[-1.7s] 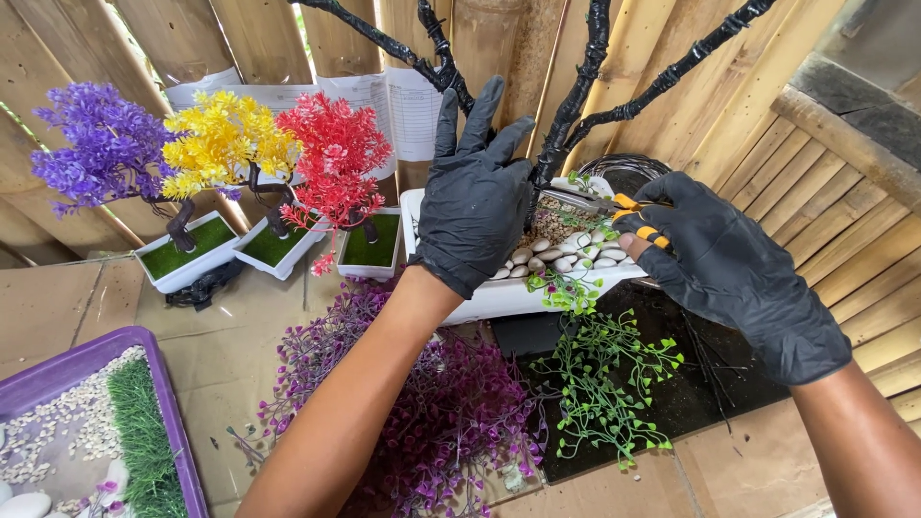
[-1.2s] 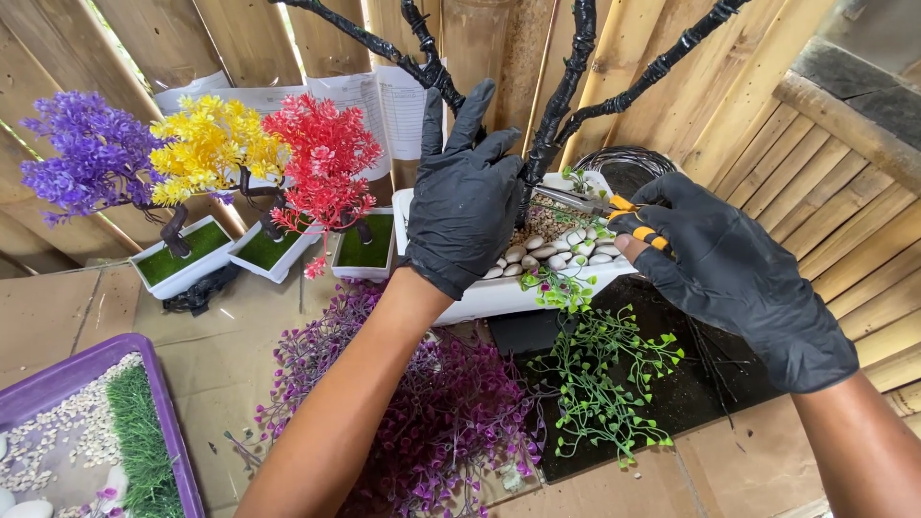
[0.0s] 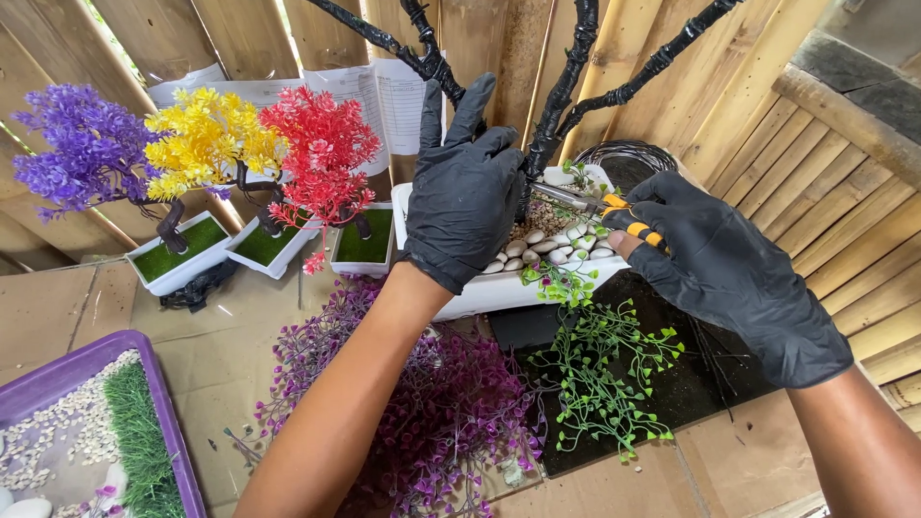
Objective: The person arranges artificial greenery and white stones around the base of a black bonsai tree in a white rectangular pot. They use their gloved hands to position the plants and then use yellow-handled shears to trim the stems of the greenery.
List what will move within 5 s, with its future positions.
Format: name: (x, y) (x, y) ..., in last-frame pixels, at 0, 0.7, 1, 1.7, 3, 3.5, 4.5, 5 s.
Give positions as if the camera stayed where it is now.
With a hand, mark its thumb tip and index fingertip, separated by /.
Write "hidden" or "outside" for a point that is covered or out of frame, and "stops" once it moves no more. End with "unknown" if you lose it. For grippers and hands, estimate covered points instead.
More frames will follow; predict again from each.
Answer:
yellow-handled needle-nose pliers: (612, 207) (607, 209) (605, 211) (611, 216) (601, 219) stops
right hand: (615, 238)/(625, 219) (615, 241)/(623, 201) (603, 253)/(628, 219) (615, 251)/(624, 215) (601, 250)/(607, 215) (638, 261)/(626, 212) (619, 276)/(626, 218) (624, 270)/(629, 222)

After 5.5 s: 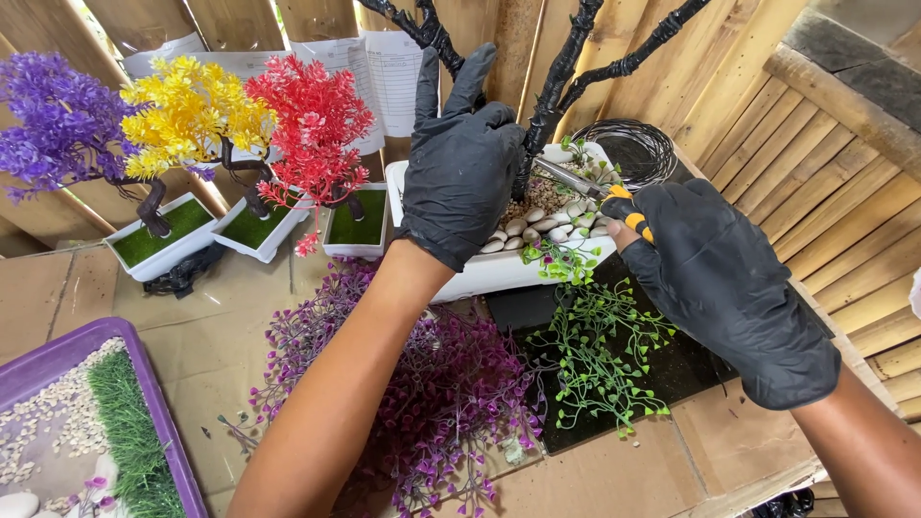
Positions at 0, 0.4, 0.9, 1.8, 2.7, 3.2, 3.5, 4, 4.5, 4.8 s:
yellow-handled needle-nose pliers: (612, 197) (606, 196) (604, 196) (604, 195) (598, 198) (587, 192) (573, 197) (614, 190) (600, 192) (598, 193)
left hand: (514, 127)/(514, 153) (514, 124)/(515, 150) (513, 124)/(516, 150) (514, 123)/(515, 152) (516, 130)/(518, 151) (503, 126)/(436, 50) (512, 131)/(470, 55) (506, 128)/(436, 53) stops
right hand: (614, 233)/(628, 202) (610, 235)/(617, 189) (609, 225)/(632, 233) (604, 224)/(642, 236) (617, 238)/(614, 220) (625, 228)/(621, 227) (629, 206)/(626, 225) (651, 228)/(656, 188) (622, 231)/(608, 169) (615, 236)/(621, 191)

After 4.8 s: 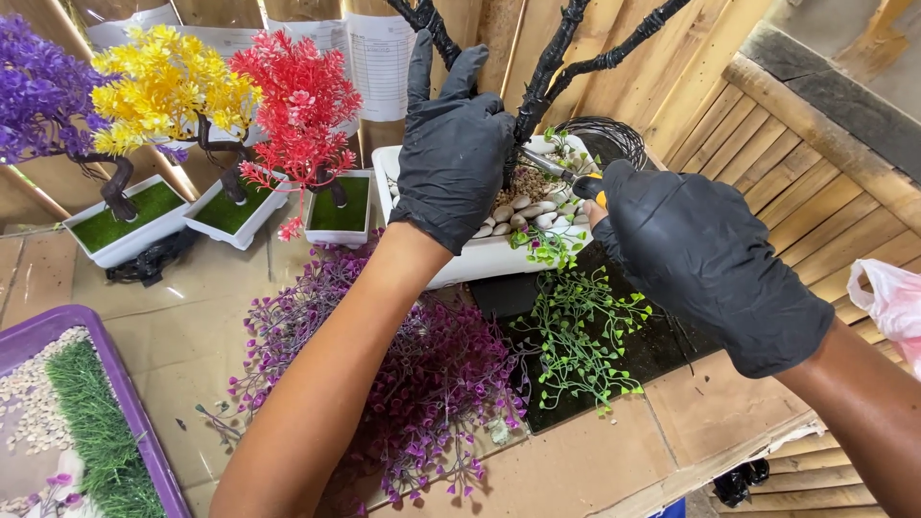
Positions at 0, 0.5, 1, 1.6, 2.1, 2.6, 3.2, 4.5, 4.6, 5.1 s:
yellow-handled needle-nose pliers: (586, 181) (575, 183) (586, 177) (602, 168) (592, 183) (589, 180) (584, 183) hidden hidden hidden
left hand: (505, 117)/(435, 36) (503, 125)/(432, 62) (503, 129)/(535, 113) (498, 112)/(446, 66) (498, 118)/(451, 69) (492, 115)/(444, 68) (476, 102)/(445, 64) (501, 138)/(515, 142) (499, 134)/(515, 138) (522, 112)/(514, 95)
right hand: (601, 222)/(607, 180) (591, 215)/(602, 204) (554, 190)/(574, 214) (628, 199)/(661, 211) (616, 218)/(616, 160) (589, 219)/(618, 171) (584, 216)/(610, 181) (583, 181)/(594, 180) (577, 169)/(590, 170) (536, 166)/(549, 177)

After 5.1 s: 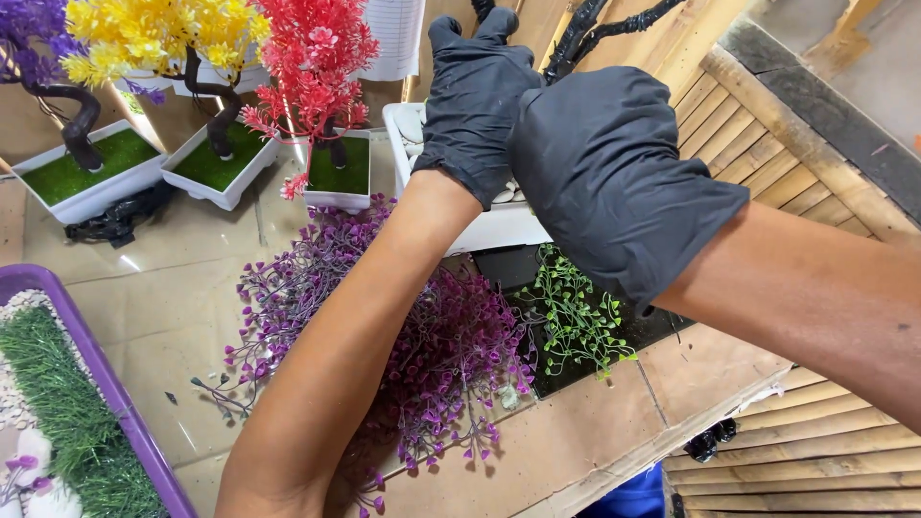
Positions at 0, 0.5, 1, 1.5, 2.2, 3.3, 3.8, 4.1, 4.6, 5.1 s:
yellow-handled needle-nose pliers: hidden hidden (764, 194) (778, 261) (689, 241) (647, 248) (654, 247) stops
bunch of green artificial sprigs: (573, 312) (573, 312) (573, 312) (573, 312) (573, 312) (573, 312) (573, 312) (598, 307) (583, 308) (593, 306)
left hand: (534, 78)/(530, 58) (520, 81)/(520, 65) (525, 111)/(519, 103) (530, 99)/(521, 98) (536, 96)/(530, 98) (637, 110)/(630, 99) (661, 322)/(642, 329) (643, 348)/(650, 321) (590, 316)/(574, 295) (628, 354)/(608, 349)
right hand: (572, 126)/(587, 137) (596, 126)/(617, 151) (772, 213)/(820, 243) (796, 281)/(805, 300) (705, 259)/(709, 258) (620, 291)/(621, 273) (629, 278)/(639, 267) (639, 296)/(636, 283) (670, 278)/(673, 268) (678, 282)/(681, 285)

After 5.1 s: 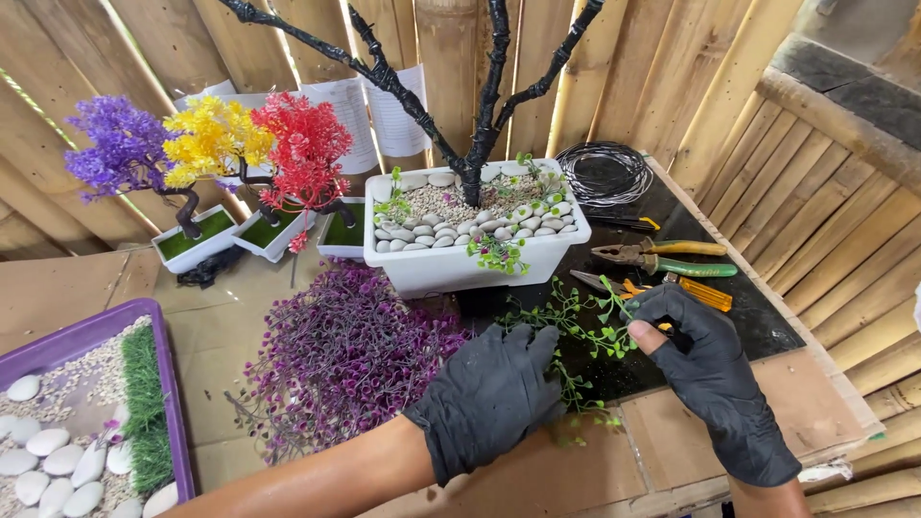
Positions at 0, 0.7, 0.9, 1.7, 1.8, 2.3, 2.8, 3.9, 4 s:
bunch of green artificial sprigs: (576, 350) (564, 368) (551, 361) stops
small green artificial sprig: hidden (574, 335) (569, 315) (440, 165) (438, 170) (443, 175) (452, 178) (474, 192) (468, 190)
left hand: (554, 392)/(539, 386) (555, 333)/(538, 345) (550, 311)/(535, 318) (454, 171)/(447, 176) (454, 172)/(442, 185) (455, 179)/(448, 184) (454, 183)/(456, 178) (448, 198)/(457, 183) (448, 196)/(454, 188)
right hand: (632, 322)/(636, 326) (592, 357)/(592, 340) (592, 347)/(583, 324) (540, 147)/(541, 143) (535, 149)/(535, 146) (529, 162)/(528, 156) stops

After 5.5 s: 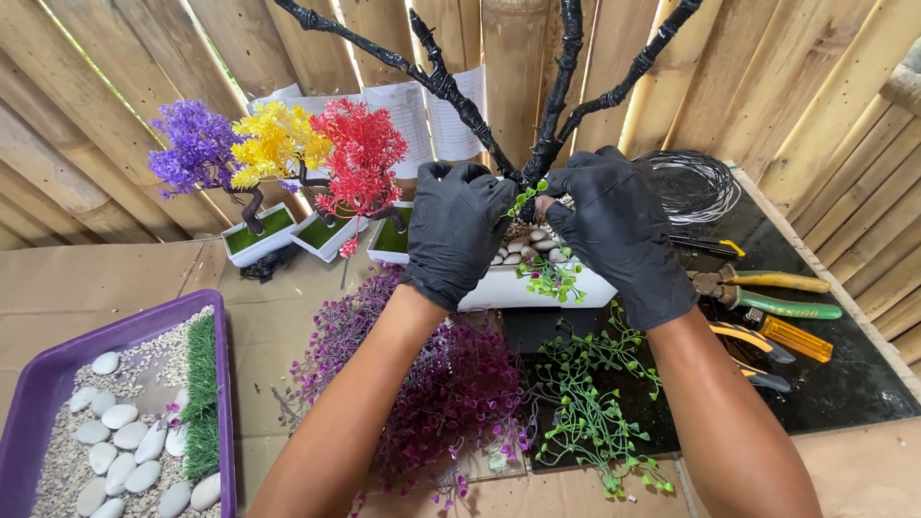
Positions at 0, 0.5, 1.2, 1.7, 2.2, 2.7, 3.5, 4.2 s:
bunch of green artificial sprigs: (593, 403) (593, 403) (593, 403) (593, 403) (593, 403) (593, 403) (593, 403) (613, 389)
small green artificial sprig: (527, 197) (517, 211) (520, 198) (525, 202) (501, 224) (494, 231) stops
left hand: (505, 216)/(504, 201) (505, 216)/(504, 193) (513, 206)/(508, 187) (509, 206)/(508, 191) (486, 229)/(498, 184) (453, 261)/(465, 186) (517, 431)/(482, 422) (532, 421)/(534, 393)
right hand: (522, 206)/(544, 190) (523, 204)/(540, 199) (533, 204)/(549, 199) (531, 202)/(550, 194) (536, 197)/(549, 194) (572, 175)/(572, 168) (581, 421)/(568, 393) (596, 362)/(599, 330)

